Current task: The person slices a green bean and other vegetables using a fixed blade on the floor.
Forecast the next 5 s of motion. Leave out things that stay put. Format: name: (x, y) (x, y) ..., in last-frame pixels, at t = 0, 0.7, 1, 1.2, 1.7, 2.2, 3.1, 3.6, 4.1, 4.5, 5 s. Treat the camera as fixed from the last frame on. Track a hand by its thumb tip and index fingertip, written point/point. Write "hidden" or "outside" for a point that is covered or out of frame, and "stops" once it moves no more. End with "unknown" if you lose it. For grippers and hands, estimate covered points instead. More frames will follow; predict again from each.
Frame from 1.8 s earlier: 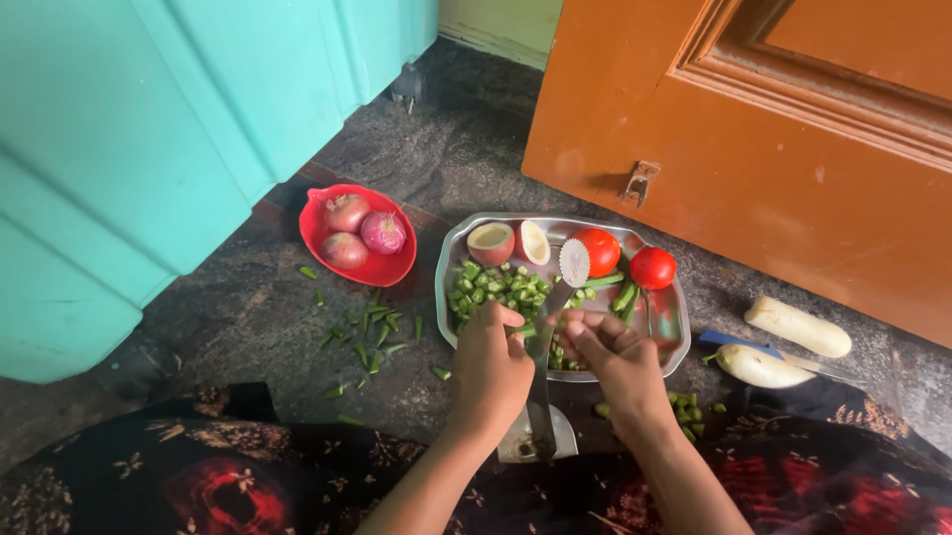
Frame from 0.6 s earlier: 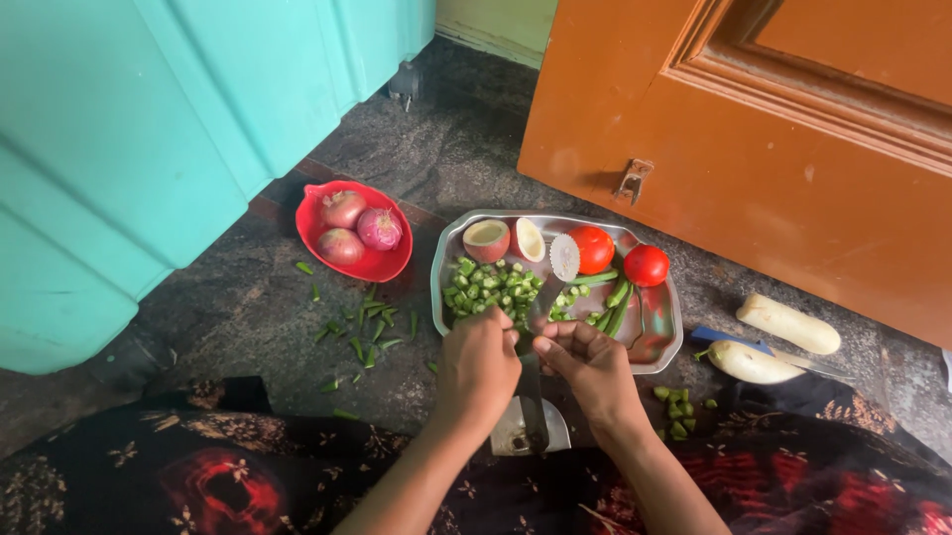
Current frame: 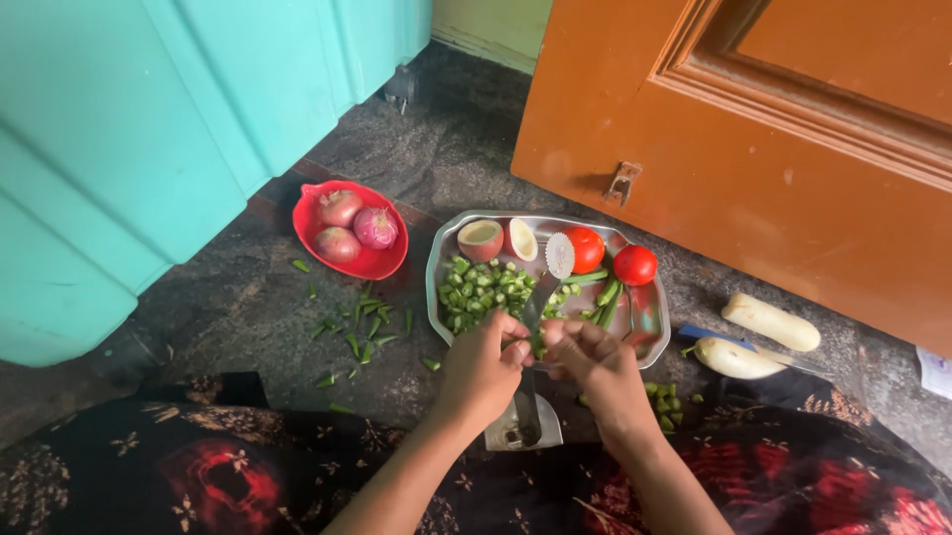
green okra pod: (533, 346) (523, 344) (531, 343) (534, 348) (539, 351) (525, 341) (524, 341) (526, 348) (511, 334) (531, 348) (526, 341)
left hand: (526, 342)/(525, 334) (511, 325)/(506, 329) (526, 325)/(517, 342) (529, 332)/(521, 350) (532, 348)/(523, 353) (513, 338)/(518, 332) (515, 337)/(512, 333) (525, 350)/(525, 342) (505, 331)/(511, 322) (528, 348)/(527, 341) (521, 338)/(522, 330)
right hand: (558, 335)/(547, 327) (542, 342)/(540, 334) (566, 320)/(561, 310) (543, 349)/(540, 337) (546, 353)/(547, 346) (574, 317)/(565, 304) (563, 329)/(555, 317) (540, 355)/(537, 349) (546, 336)/(541, 324) (544, 348)/(537, 342) (540, 349)/(539, 339)

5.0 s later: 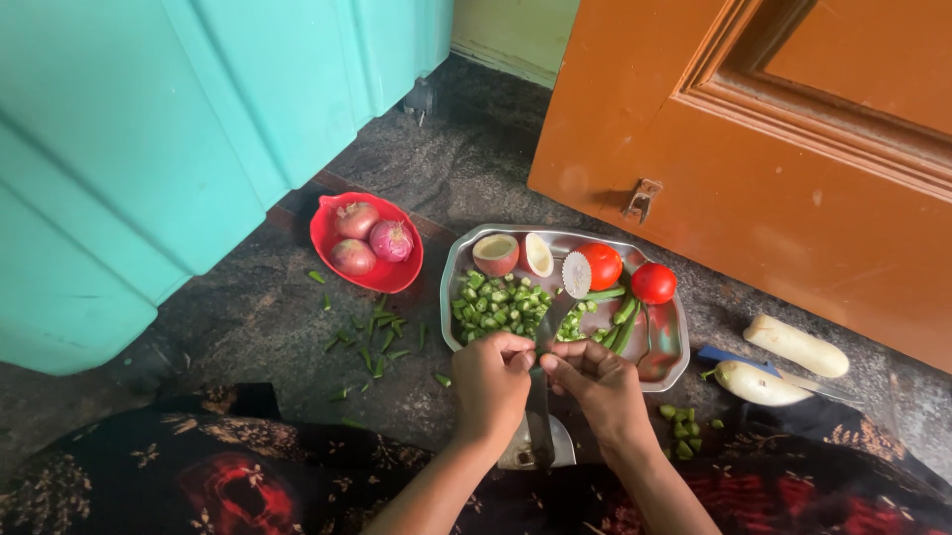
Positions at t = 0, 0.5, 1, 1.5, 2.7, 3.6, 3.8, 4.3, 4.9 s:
green okra pod: (604, 294) (604, 294) (604, 294) (604, 294) (587, 279) (546, 403) (536, 383) (518, 373) (521, 363)
left hand: (530, 350)/(531, 343) (534, 363)/(527, 351) (531, 363)/(530, 355) (496, 326)/(500, 316) (452, 303)/(450, 287) (546, 360)/(532, 363) (541, 369)/(530, 367) (522, 368)/(510, 365) (516, 342)/(501, 343)
right hand: (549, 361)/(547, 352) (556, 361)/(551, 355) (549, 372)/(547, 370) (552, 348)/(550, 343) (602, 302)/(590, 284) (573, 384)/(572, 370) (554, 372)/(554, 358) (543, 367)/(541, 357) (544, 352)/(543, 346)

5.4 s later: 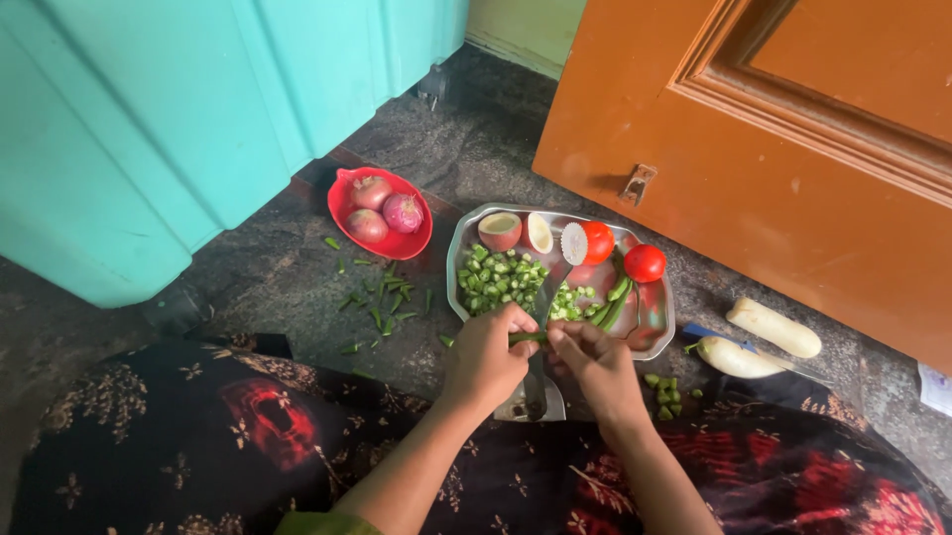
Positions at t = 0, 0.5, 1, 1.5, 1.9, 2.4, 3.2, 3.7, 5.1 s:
green okra pod: (525, 337) (522, 324) (531, 333) (535, 327) (527, 313) (530, 334) (531, 327) (529, 330) (539, 316)
left hand: (536, 343)/(532, 325) (526, 328)/(523, 319) (536, 336)/(538, 323) (537, 333)/(534, 319) (525, 313)/(526, 300) (537, 335)/(536, 324) (534, 327)/(539, 317) (534, 330)/(536, 318) (537, 318)/(536, 303)
right hand: (555, 336)/(551, 327) (546, 331)/(544, 330) (571, 314)/(556, 315) (553, 331)/(550, 328) (592, 301)/(576, 295) (550, 335)/(547, 332) (587, 313)/(572, 310) (551, 336)/(548, 331) (555, 324)/(555, 318)

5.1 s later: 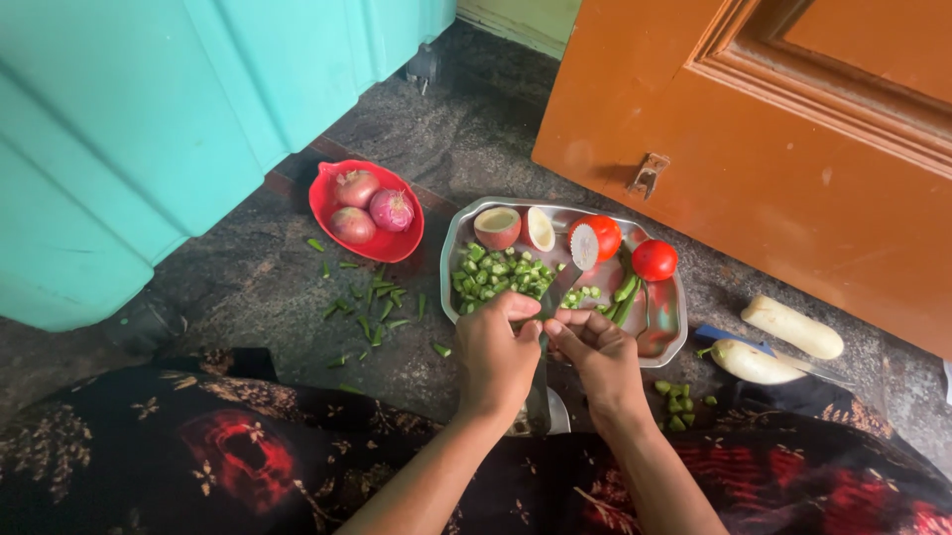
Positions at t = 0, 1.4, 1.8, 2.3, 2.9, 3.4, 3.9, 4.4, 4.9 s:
left hand: (533, 319)/(532, 304) (519, 310)/(515, 302) (526, 321)/(521, 309) (525, 327)/(523, 316) (525, 333)/(520, 323) (512, 326)/(512, 314) (536, 333)/(528, 323) (529, 313)/(526, 305) (415, 286)/(398, 253)
right hand: (553, 324)/(553, 317) (551, 326)/(549, 321) (555, 309)/(569, 292) (553, 327)/(543, 325) (543, 340)/(540, 334) (578, 309)/(564, 308) (551, 340)/(547, 333) (551, 335)/(551, 330) (582, 308)/(582, 297)

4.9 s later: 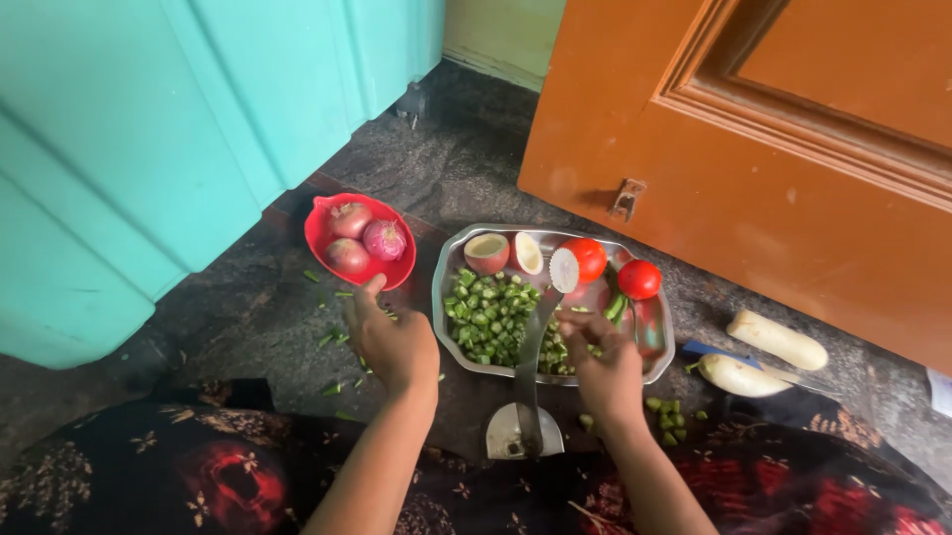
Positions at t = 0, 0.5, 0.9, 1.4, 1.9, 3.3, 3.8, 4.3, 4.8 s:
curved green okra pod: (613, 279) (613, 279) (602, 279) (676, 284) (552, 381) (523, 336) (526, 372) (520, 361) (511, 332)
red tomato: (640, 279) (640, 279) (625, 270) (612, 277) stops
left hand: (400, 313)/(383, 281) (426, 313)/(419, 290) (450, 314)/(447, 293) (458, 307)/(454, 287) (544, 326)/(523, 303) (514, 332)/(503, 334) (519, 365)/(514, 363) (524, 352)/(515, 353) (506, 333)/(498, 337)
right hand: (566, 328)/(566, 317) (617, 319)/(598, 303) (605, 317)/(609, 309) (711, 306)/(707, 303) (584, 364)/(576, 367) (538, 339)/(530, 336) (570, 370)/(561, 351) (537, 360)/(536, 349) (535, 346)/(537, 335)

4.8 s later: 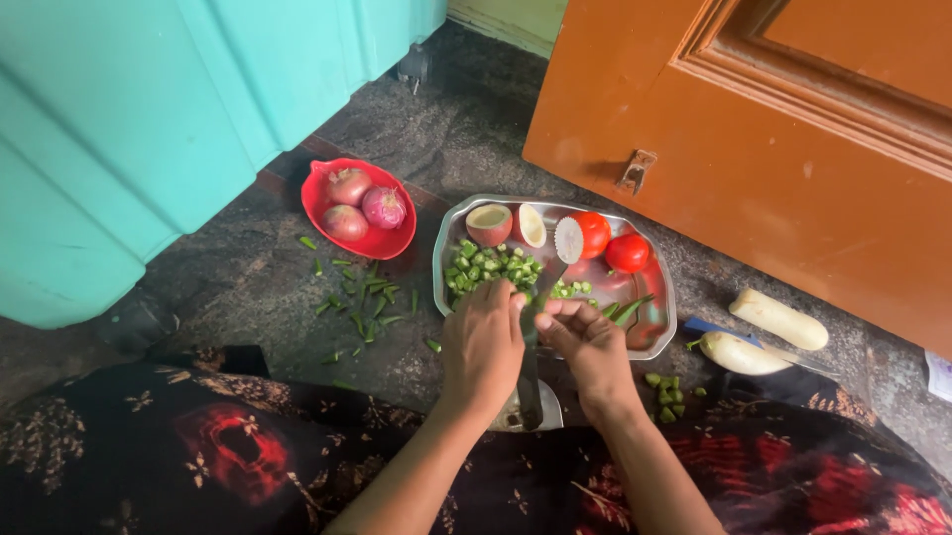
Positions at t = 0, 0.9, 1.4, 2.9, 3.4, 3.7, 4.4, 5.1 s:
curved green okra pod: (527, 302) (529, 331) (524, 326) (522, 328) (515, 316) (519, 308) (525, 330) (531, 316)
left hand: (517, 305)/(509, 309) (524, 337)/(518, 334) (517, 328)/(514, 319) (530, 328)/(525, 318) (522, 320)/(514, 307) (519, 314)/(520, 297) (537, 331)/(536, 315) (530, 316)/(533, 298)
right hand: (545, 321)/(547, 310) (542, 336)/(540, 333) (560, 314)/(558, 302) (552, 319)/(542, 317) (551, 333)/(545, 325) (570, 306)/(566, 291) (552, 332)/(550, 321) (574, 302)/(568, 288)

